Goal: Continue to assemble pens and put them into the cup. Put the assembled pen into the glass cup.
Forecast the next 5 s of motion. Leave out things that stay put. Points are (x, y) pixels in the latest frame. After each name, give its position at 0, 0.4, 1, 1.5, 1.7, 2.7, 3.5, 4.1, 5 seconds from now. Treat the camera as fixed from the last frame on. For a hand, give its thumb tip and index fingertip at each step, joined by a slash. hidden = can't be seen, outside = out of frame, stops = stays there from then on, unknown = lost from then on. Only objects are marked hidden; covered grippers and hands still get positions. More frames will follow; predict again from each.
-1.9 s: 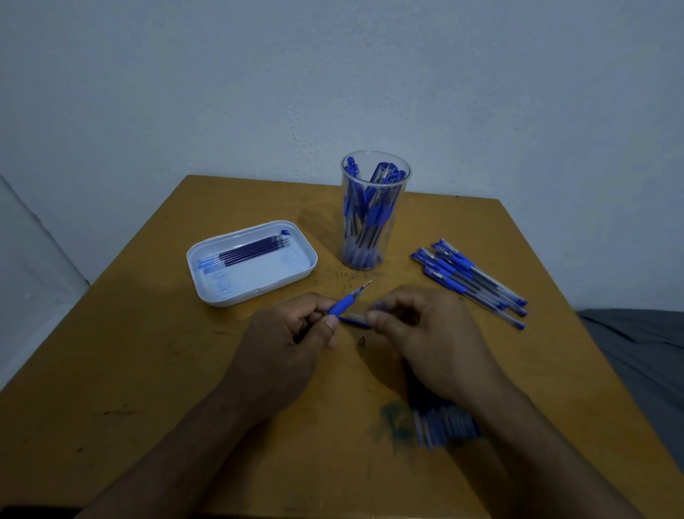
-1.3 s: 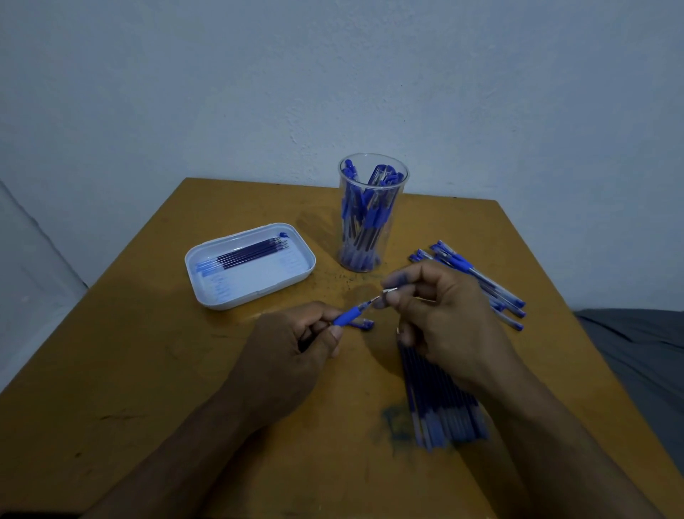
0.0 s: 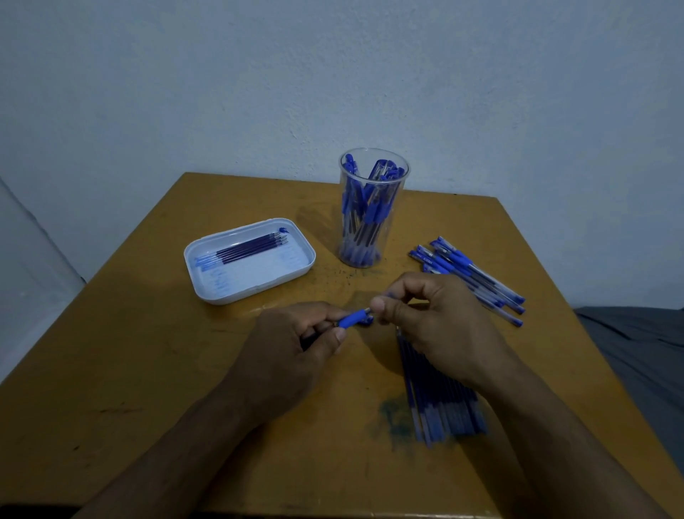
blue gel pen: (339, 325) (338, 325) (319, 298) (322, 298) (331, 302) (341, 310) (342, 310) (386, 259) (379, 163)
blue pen cap: (363, 322) (363, 322) (363, 322) (364, 303) (387, 281) (393, 282) (379, 291) (431, 227) (399, 103)
metal pen tip cone: (372, 311) (371, 312) (348, 270) (351, 269) (364, 276) (379, 289) hidden hidden hidden
left hand: (342, 328)/(356, 311) (344, 330)/(358, 308) (323, 304)/(328, 284) (320, 304)/(331, 280) (328, 309)/(341, 282) (340, 312)/(347, 287) (336, 316)/(348, 289) (347, 311)/(345, 271) (353, 310)/(351, 279)
right hand: (374, 295)/(377, 315) (372, 305)/(372, 309) (364, 297)/(366, 273) (357, 301)/(356, 292) (387, 277)/(389, 260) (400, 280)/(399, 264) (384, 290)/(385, 273) (416, 235)/(424, 209) (395, 125)/(388, 104)

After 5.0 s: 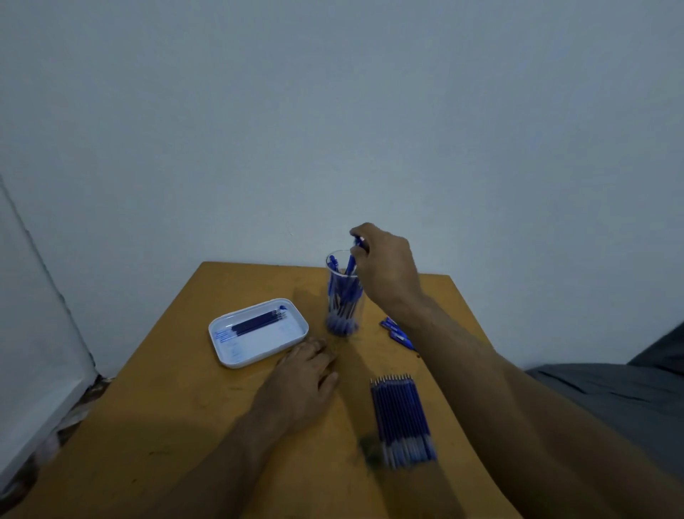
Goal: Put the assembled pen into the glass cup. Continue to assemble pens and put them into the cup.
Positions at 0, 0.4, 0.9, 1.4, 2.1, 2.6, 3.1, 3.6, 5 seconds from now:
blue gel pen: (352, 265) (344, 291) hidden hidden hidden hidden hidden hidden hidden
blue gel pen: (405, 341) (405, 341) (405, 341) (400, 346) (378, 333) (333, 363) (331, 368) (328, 366) (325, 375)
blue pen cap: (397, 336) (397, 336) (397, 336) (393, 344) (371, 326) (345, 354) (348, 358) (354, 343) (340, 361)
left hand: (337, 369)/(336, 345) (336, 369)/(334, 344) (337, 369)/(334, 345) (337, 368)/(335, 345) (325, 355)/(331, 350) (336, 367)/(340, 375) (337, 370)/(335, 391) (335, 366)/(331, 391) (332, 386)/(333, 372)
right hand: (360, 244)/(355, 230) (358, 267)/(350, 273) (410, 337)/(408, 331) (404, 344)/(406, 338) (374, 330)/(374, 317) (336, 360)/(337, 360) (345, 363)/(346, 363) (354, 348)/(356, 347) (345, 349)/(350, 376)

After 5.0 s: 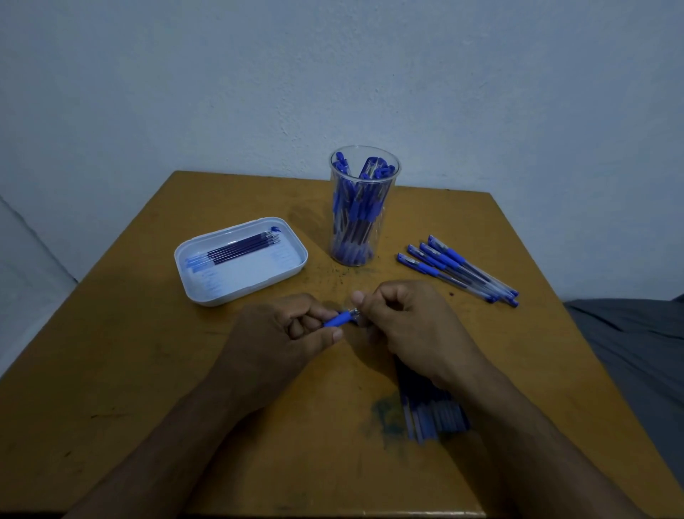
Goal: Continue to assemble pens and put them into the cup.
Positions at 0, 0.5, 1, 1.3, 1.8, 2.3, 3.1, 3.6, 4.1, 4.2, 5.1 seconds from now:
blue gel pen: (326, 325) (329, 326) (328, 324) (327, 323) (326, 324) (322, 316) (315, 304) (318, 314) (322, 314) stops
metal pen tip cone: (356, 312) (362, 311) (357, 310) (361, 307) (356, 312) (370, 289) (356, 318) (349, 336) stops
blue ink refill: hidden hidden hidden hidden hidden (355, 297) (343, 279) (349, 292) (362, 286) (372, 281) (406, 368)
left hand: (337, 334)/(338, 316) (335, 331)/(341, 323) (335, 330)/(339, 318) (335, 330)/(340, 319) (336, 329)/(339, 317) (331, 320)/(333, 311) (321, 308)/(324, 300) (323, 320)/(332, 297) stops
right hand: (355, 286)/(362, 323) (350, 312)/(355, 297) (357, 292)/(365, 319) (356, 310)/(356, 298) (359, 298)/(360, 315) (374, 286)/(371, 292) (343, 325)/(343, 318) (357, 289)/(349, 288) (368, 288)/(361, 276) (379, 281)/(373, 267) (417, 341)/(414, 335)

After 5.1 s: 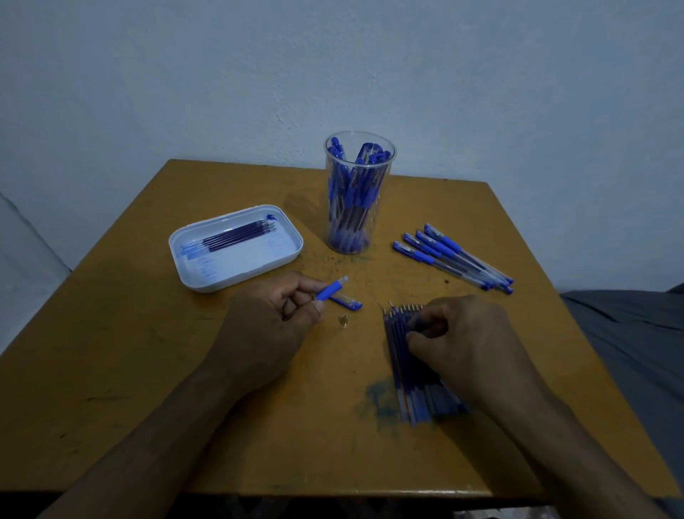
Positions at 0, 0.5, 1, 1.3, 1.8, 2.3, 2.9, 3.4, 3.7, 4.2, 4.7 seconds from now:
blue gel pen: (320, 297) (319, 298) (318, 298) (319, 298) (242, 251) (115, 224) (117, 227) (171, 226) (246, 251) (313, 287) (317, 295)
blue ink refill: hidden hidden hidden hidden hidden (236, 278) (235, 273) (264, 242) (302, 299) (396, 233) (401, 236)
left hand: (319, 302)/(330, 284) (319, 303)/(331, 284) (319, 303)/(331, 284) (319, 303)/(330, 284) (242, 256)/(248, 241) (121, 225)/(117, 214) (124, 228)/(117, 214) (174, 229)/(174, 213) (248, 254)/(250, 240) (313, 291)/(320, 274) (321, 299)/(331, 283)
right hand: (412, 326)/(408, 320) (408, 329)/(405, 325) (405, 327)/(405, 323) (402, 328)/(404, 326) (304, 286)/(302, 289) (242, 279)/(226, 264) (230, 275)/(222, 269) (261, 241)/(248, 235) (312, 283)/(297, 273) (373, 252)/(366, 250) (379, 250)/(375, 253)

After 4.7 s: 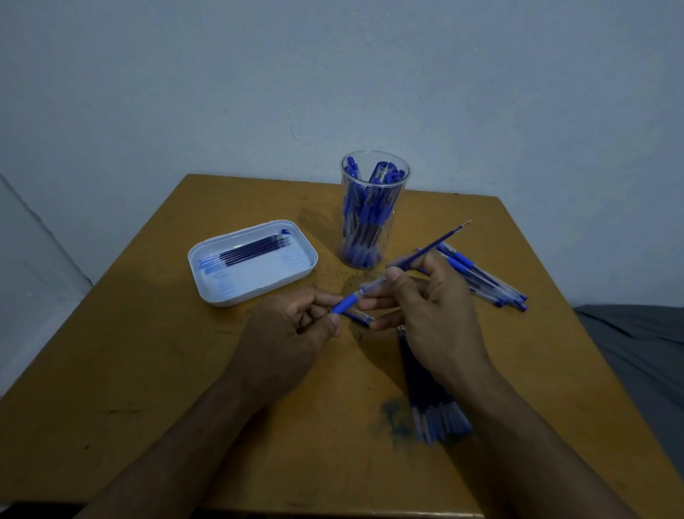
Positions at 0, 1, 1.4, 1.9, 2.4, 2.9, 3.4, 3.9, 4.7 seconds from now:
blue gel pen: (333, 311) (335, 316) (324, 297) (336, 314) (338, 318) (338, 318) (339, 319) (340, 320) (323, 297)
metal pen tip cone: (358, 335) (358, 335) (366, 315) (377, 287) (370, 299) (371, 300) (373, 301) (372, 305) (355, 271)
blue ink refill: (417, 255) (373, 290) (348, 269) (366, 293) hidden hidden hidden hidden hidden
left hand: (337, 316)/(347, 300) (337, 321)/(349, 299) (321, 301)/(331, 288) (337, 318)/(348, 298) (340, 321)/(354, 299) (340, 323)/(355, 299) (341, 324)/(353, 304) (343, 327)/(352, 304) (327, 303)/(331, 280)
right hand: (395, 268)/(390, 271) (364, 287)/(363, 298) (359, 316)/(351, 311) (386, 282)/(382, 280) (379, 294)/(375, 294) (376, 295)/(374, 300) (379, 279)/(379, 314) (373, 294)/(369, 291) (363, 302)/(365, 286)

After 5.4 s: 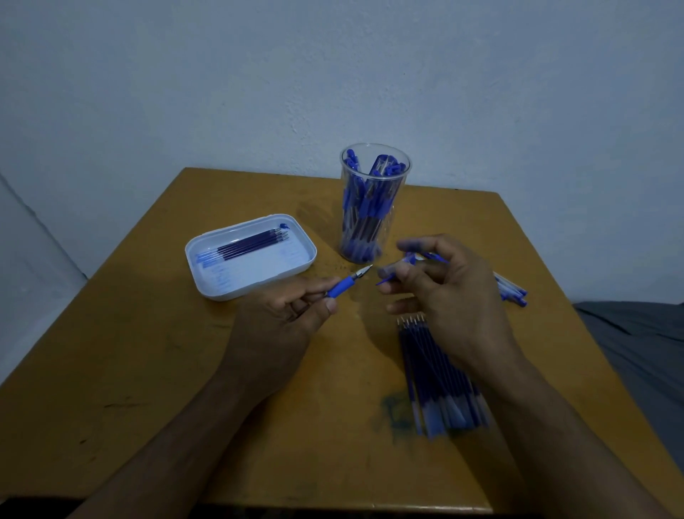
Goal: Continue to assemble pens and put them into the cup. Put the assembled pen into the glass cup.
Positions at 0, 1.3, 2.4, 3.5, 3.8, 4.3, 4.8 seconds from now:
blue gel pen: (328, 295) (341, 298) (419, 78) hidden hidden hidden hidden
blue pen cap: (397, 269) (381, 277) outside hidden hidden hidden hidden
blue gel pen: (478, 289) (478, 289) (478, 289) (478, 289) (478, 289) (426, 260) (403, 325)
left hand: (331, 302)/(338, 275) (335, 305)/(347, 277) (357, 300)/(356, 270) (356, 299)/(353, 268) (356, 299)/(354, 269) (357, 299)/(354, 268) (351, 298)/(357, 314)
right hand: (399, 262)/(399, 246) (371, 280)/(379, 263) (465, 27)/outside (429, 234)/(422, 227) (424, 264)/(418, 246) (426, 272)/(418, 257) (374, 281)/(372, 283)

